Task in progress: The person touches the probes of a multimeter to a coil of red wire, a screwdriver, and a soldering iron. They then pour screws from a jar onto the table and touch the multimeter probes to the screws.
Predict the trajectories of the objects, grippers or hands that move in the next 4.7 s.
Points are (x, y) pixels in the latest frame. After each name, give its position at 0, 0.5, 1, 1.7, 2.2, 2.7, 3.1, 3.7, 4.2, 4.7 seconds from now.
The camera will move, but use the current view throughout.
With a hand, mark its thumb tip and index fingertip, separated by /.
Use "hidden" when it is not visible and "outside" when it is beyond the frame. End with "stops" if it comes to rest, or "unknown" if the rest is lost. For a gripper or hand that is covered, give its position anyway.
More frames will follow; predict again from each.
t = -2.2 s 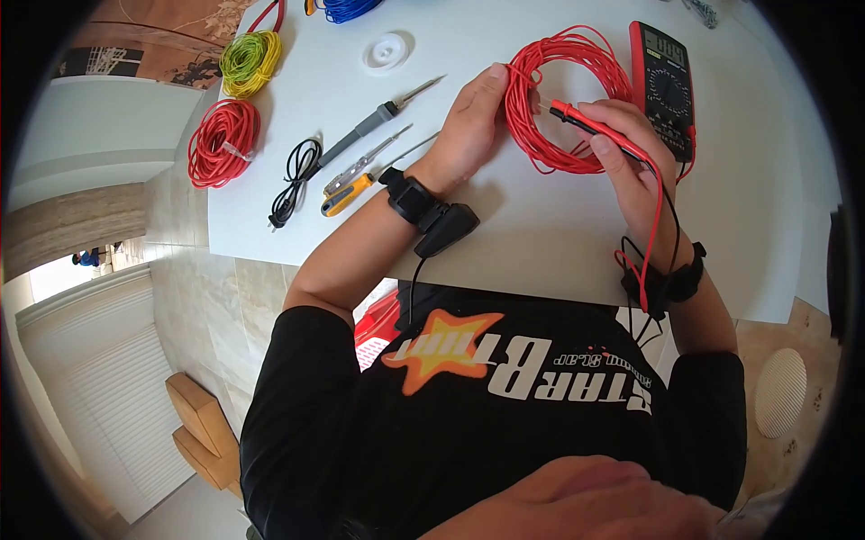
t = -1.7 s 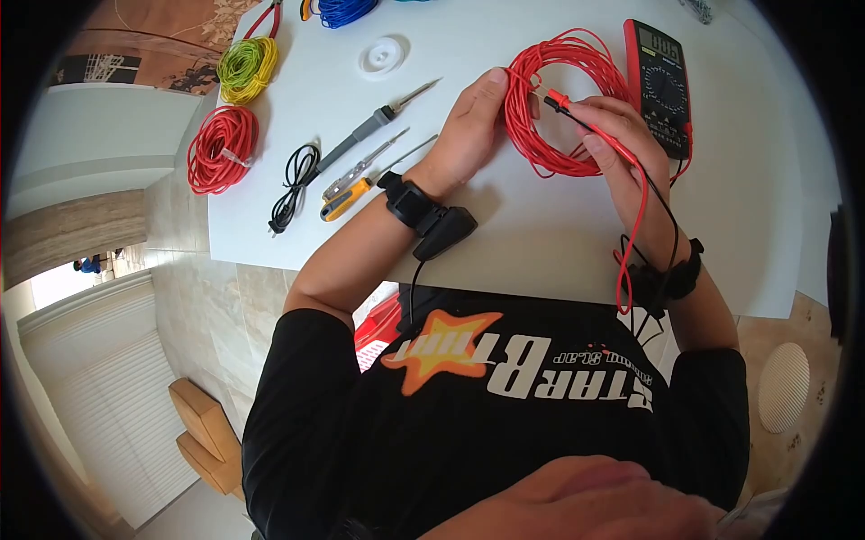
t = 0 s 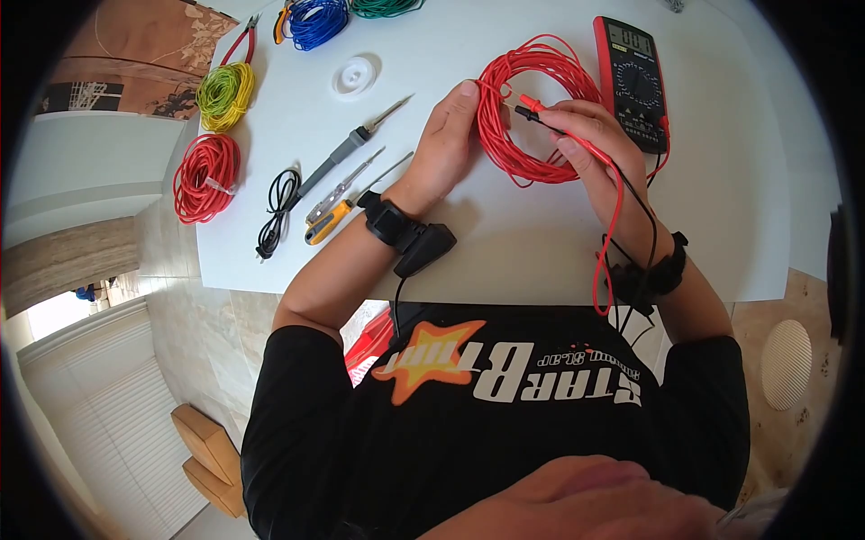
loose coil of thin red wire: (541, 112) (541, 113) (524, 103) (501, 91) (530, 120) (534, 123) (533, 124) (535, 124) (501, 88) (506, 90)
red and black multimeter probes: (562, 130) (565, 129) (565, 128) (621, 110) (569, 133) (556, 137) (552, 135) (556, 133) (625, 95) (602, 131)
right hand: (567, 140)/(547, 115) (569, 140)/(549, 111) (567, 138)/(549, 109) (622, 114)/(612, 90) (582, 144)/(559, 116) (567, 151)/(546, 119) (565, 149)/(543, 115) (571, 145)/(551, 109) (634, 111)/(627, 87) (611, 124)/(597, 118)

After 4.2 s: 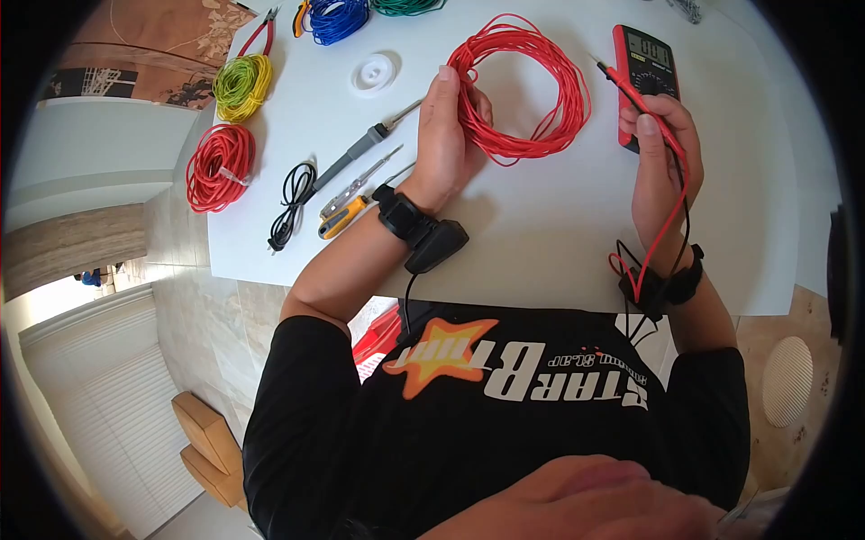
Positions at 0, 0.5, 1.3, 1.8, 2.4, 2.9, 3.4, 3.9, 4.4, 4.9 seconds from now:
red and black multimeter probes: (639, 104) (615, 139) (605, 143) (606, 145) (602, 145) (612, 137) (622, 114) stops
left hand: (439, 67)/(479, 82) (446, 68)/(485, 83) (452, 69)/(487, 89) stops
right hand: (647, 120)/(641, 96) (625, 132)/(612, 125) (611, 132)/(594, 129) (612, 132)/(594, 130) (608, 132)/(590, 130) (619, 131)/(604, 121) (630, 120)/(617, 104) stops

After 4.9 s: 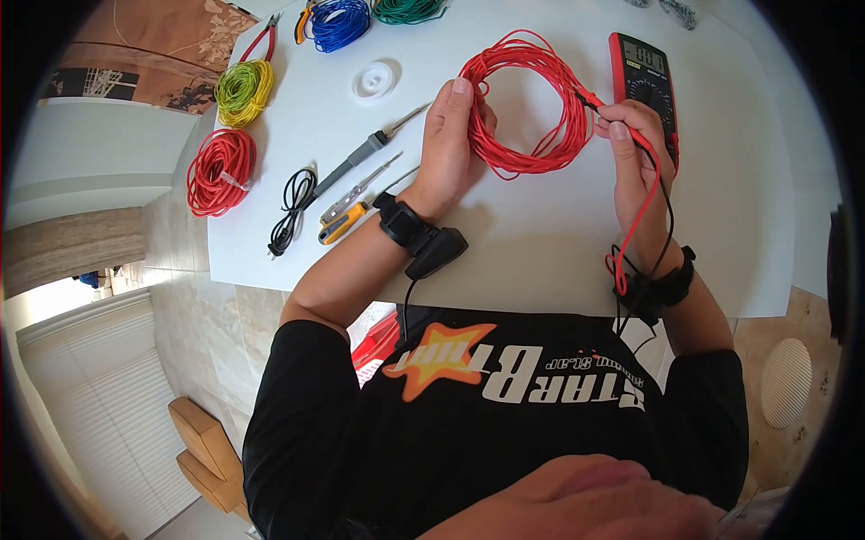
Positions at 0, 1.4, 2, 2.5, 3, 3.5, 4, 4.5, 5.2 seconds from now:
loose coil of thin red wire: (527, 107) (536, 114) (538, 115) stops
left hand: (457, 80)/(489, 95) (467, 84)/(496, 100) (471, 84)/(499, 103) stops

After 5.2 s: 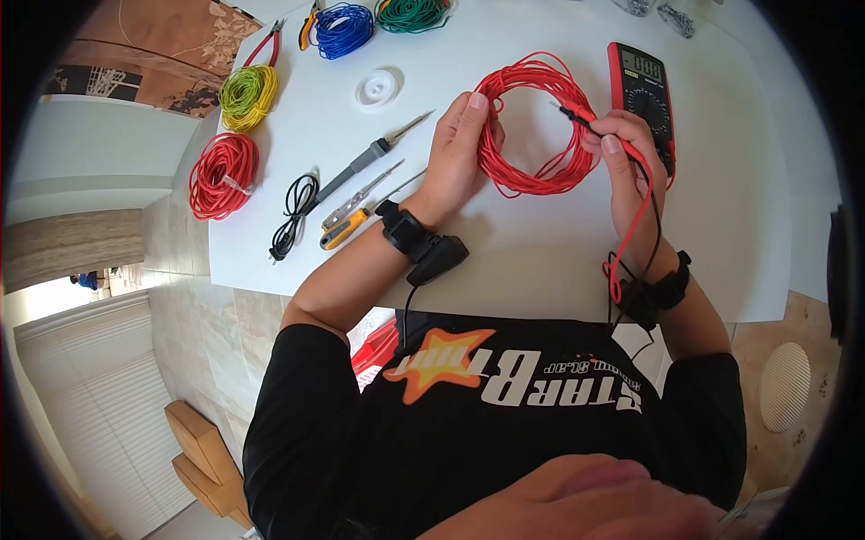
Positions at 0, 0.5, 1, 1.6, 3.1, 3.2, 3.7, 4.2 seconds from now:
red and black multimeter probes: (603, 134) (560, 159) stops
right hand: (609, 138)/(594, 126) (581, 167)/(558, 157) (574, 174)/(550, 166) stops

